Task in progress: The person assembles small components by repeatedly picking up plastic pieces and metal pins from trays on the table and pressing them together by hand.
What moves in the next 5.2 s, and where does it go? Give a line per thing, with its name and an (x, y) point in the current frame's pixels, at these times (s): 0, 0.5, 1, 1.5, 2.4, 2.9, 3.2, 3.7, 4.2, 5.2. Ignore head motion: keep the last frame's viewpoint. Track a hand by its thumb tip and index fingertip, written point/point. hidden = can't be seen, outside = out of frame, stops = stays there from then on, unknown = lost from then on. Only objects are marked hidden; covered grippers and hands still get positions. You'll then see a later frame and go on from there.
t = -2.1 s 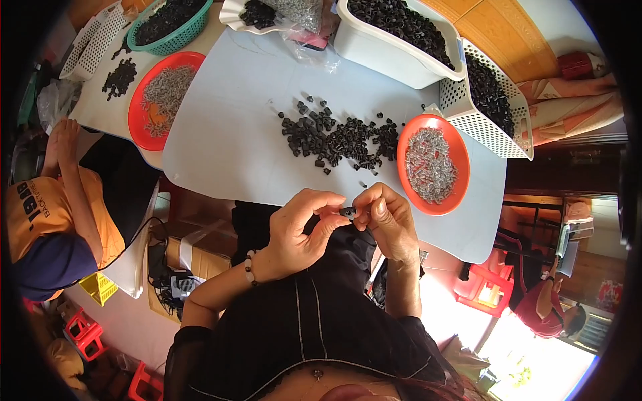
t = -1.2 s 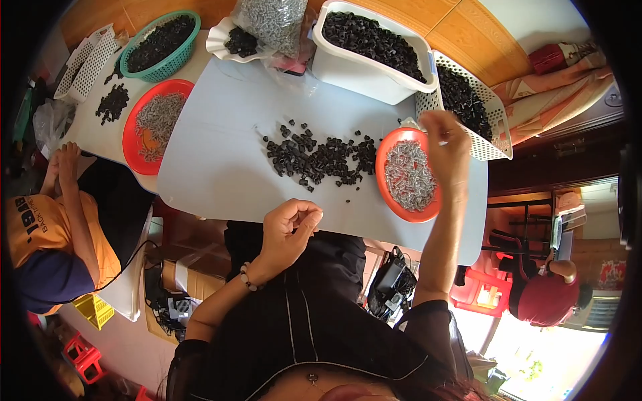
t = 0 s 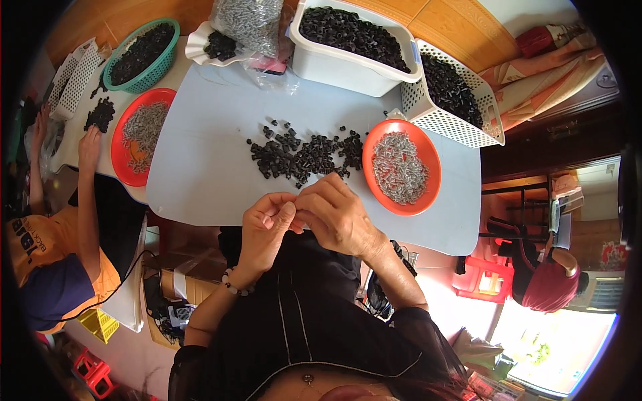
black plastic housing: (299, 197) (308, 212) (309, 214) (309, 215) (324, 213) (321, 216) (319, 218) (315, 223) (315, 222) (291, 215)
small metal pin: hidden hidden hidden hidden (388, 184) (324, 213) (322, 215) (316, 220) hidden hidden
left hand: (288, 202)/(296, 197) (302, 211)/(308, 208) (303, 211)/(308, 210) (304, 213)/(307, 211) (315, 209)/(326, 208) (310, 211)/(324, 212) (309, 212)/(322, 214) (307, 215)/(317, 219) (306, 216)/(314, 220) (289, 219)/(290, 212)
right hand: (306, 215)/(302, 203) (407, 202)/(421, 196) (410, 169)/(414, 170) (401, 180)/(403, 174) (393, 183)/(388, 180) (330, 216)/(325, 206) (325, 220)/(320, 209) (329, 221)/(323, 215) (333, 227)/(320, 214) (311, 189)/(307, 182)

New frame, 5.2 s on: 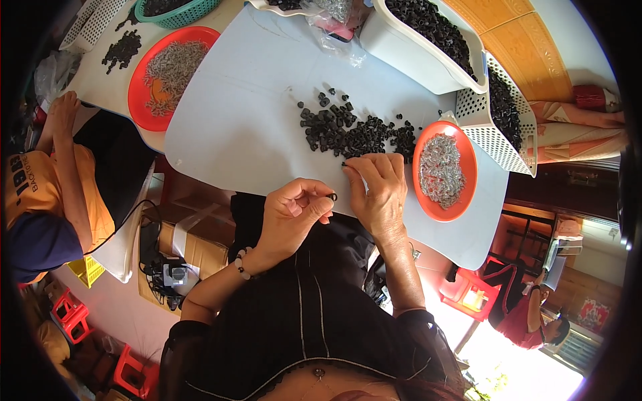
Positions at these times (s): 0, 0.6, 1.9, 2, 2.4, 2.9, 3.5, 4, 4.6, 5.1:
black plastic housing: (332, 196) (334, 200) (351, 225) (352, 224) (353, 235) (352, 213) hidden hidden hidden hidden
small black plastic insert: (344, 163) (356, 180) (356, 225) (357, 225) (357, 238) (358, 213) hidden hidden hidden hidden
black plastic housing: hidden hidden hidden hidden hidden hidden hidden (345, 107) (353, 196) (361, 203)
left hand: (329, 201)/(331, 193) (331, 202)/(333, 195) (351, 226)/(347, 219) (353, 227)/(347, 219) (352, 233)/(352, 226) (352, 214)/(351, 205) (336, 191)/(341, 185) (340, 193)/(343, 188) (350, 195)/(356, 186) (357, 203)/(364, 199)
right hand: (353, 172)/(353, 163) (358, 186)/(361, 177) (355, 227)/(355, 219) (357, 226)/(351, 215) (361, 237)/(343, 224) (360, 215)/(357, 211) (491, 107)/(495, 104) (358, 111)/(353, 100) (354, 204)/(359, 193) (433, 173)/(437, 162)

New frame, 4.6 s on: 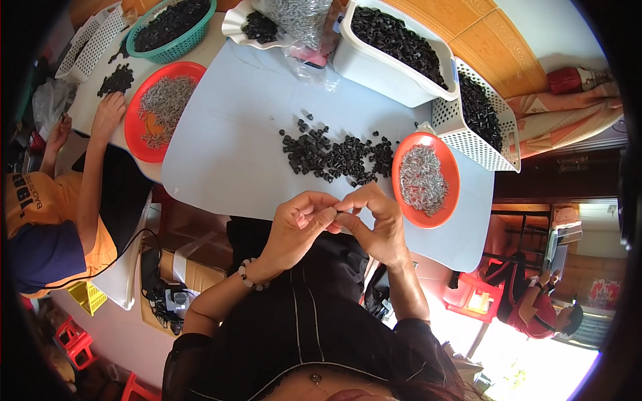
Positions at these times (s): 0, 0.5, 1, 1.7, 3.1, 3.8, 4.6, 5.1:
black plastic housing: (336, 212) (344, 218) (342, 213) (358, 221) (332, 214) (344, 220) (342, 229) (340, 228)
small metal pin: hidden hidden (409, 170) (362, 219) hidden hidden hidden hidden
small black plastic insert: hidden hidden hidden hidden (351, 182) (351, 223) (348, 231) (347, 229)
left hand: (333, 210)/(338, 202) (340, 218)/(347, 213) (339, 210)/(347, 209) (352, 217)/(356, 216) (329, 216)/(332, 210) (339, 220)/(342, 214) (338, 228)/(340, 223) (335, 227)/(338, 222)
right hand: (338, 219)/(341, 208) (413, 182)/(415, 171) (416, 174)/(418, 174) (369, 214)/(371, 219) (360, 186)/(359, 181) (354, 226)/(358, 220) (349, 232)/(351, 227) (351, 231)/(352, 228)

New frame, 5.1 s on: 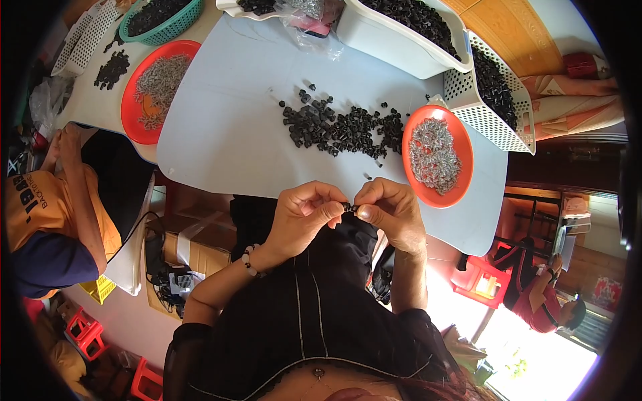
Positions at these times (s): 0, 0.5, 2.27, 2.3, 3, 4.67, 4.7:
small black plastic insert: (354, 209) (351, 221) hidden hidden hidden hidden hidden
left hand: (340, 206)/(344, 201) (340, 218)/(341, 212) (335, 180)/(335, 181) (335, 180)/(334, 182) (339, 185)/(337, 188) (331, 175)/(335, 174) (332, 178)/(336, 177)
right hand: (358, 211)/(360, 207) (349, 223)/(356, 220) (507, 93)/(509, 94) (510, 90)/(512, 92) (336, 115)/(335, 109) (348, 184)/(350, 177) (349, 189)/(351, 183)

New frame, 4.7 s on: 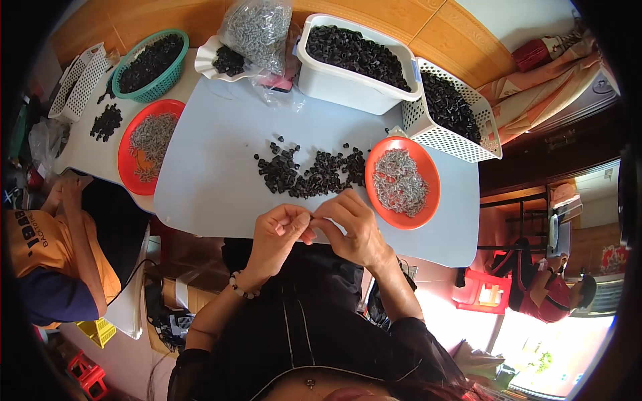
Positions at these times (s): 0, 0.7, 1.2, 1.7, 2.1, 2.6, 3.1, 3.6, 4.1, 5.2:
black plastic housing: (311, 216) (323, 226) (328, 225) (332, 226) (334, 226) (365, 226) (356, 224) (346, 228) (318, 225) (321, 227)
small metal pin: hidden hidden hidden hidden (403, 175) (400, 204) (362, 223) hidden hidden hidden
left hand: (304, 215)/(309, 214) (317, 224)/(322, 223) (324, 223)/(328, 223) (330, 225)/(333, 227) (331, 223)/(334, 223) (360, 222)/(364, 224) (346, 219)/(357, 221) (337, 222)/(349, 224) (309, 221)/(321, 220) (312, 225)/(319, 223)
right hand: (320, 224)/(320, 217) (394, 193)/(396, 186) (398, 189)/(401, 186) (404, 187)/(409, 182) (408, 182)/(409, 177) (403, 204)/(400, 201) (361, 227)/(367, 221) (351, 234)/(355, 223) (354, 198)/(354, 192) (341, 184)/(341, 179)

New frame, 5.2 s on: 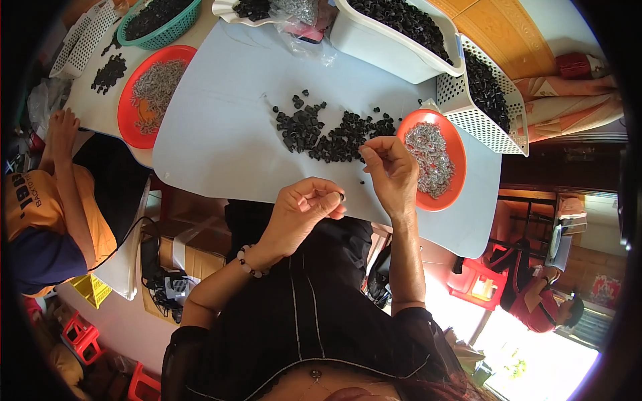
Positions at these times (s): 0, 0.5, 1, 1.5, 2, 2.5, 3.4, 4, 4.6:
black plastic housing: (341, 196) (340, 172) (343, 196) (347, 211) (347, 217) (346, 227) (346, 231) (356, 197) hidden
small black plastic insert: (361, 150) (371, 186) (360, 201) (356, 212) (352, 218) (350, 228) (349, 233) (361, 198) hidden
left hand: (332, 193)/(339, 192) (336, 173)/(342, 172) (338, 198)/(343, 189) (345, 215)/(347, 205) (344, 220)/(343, 210) (345, 228)/(339, 219) (348, 230)/(341, 219) (345, 211)/(343, 202) (315, 193)/(318, 187)
right hand: (367, 151)/(368, 145) (378, 180)/(373, 178) (367, 201)/(364, 194) (361, 210)/(358, 206) (353, 217)/(354, 216) (351, 227)/(354, 225) (358, 232)/(336, 222) (367, 199)/(365, 195) (394, 128)/(394, 115)

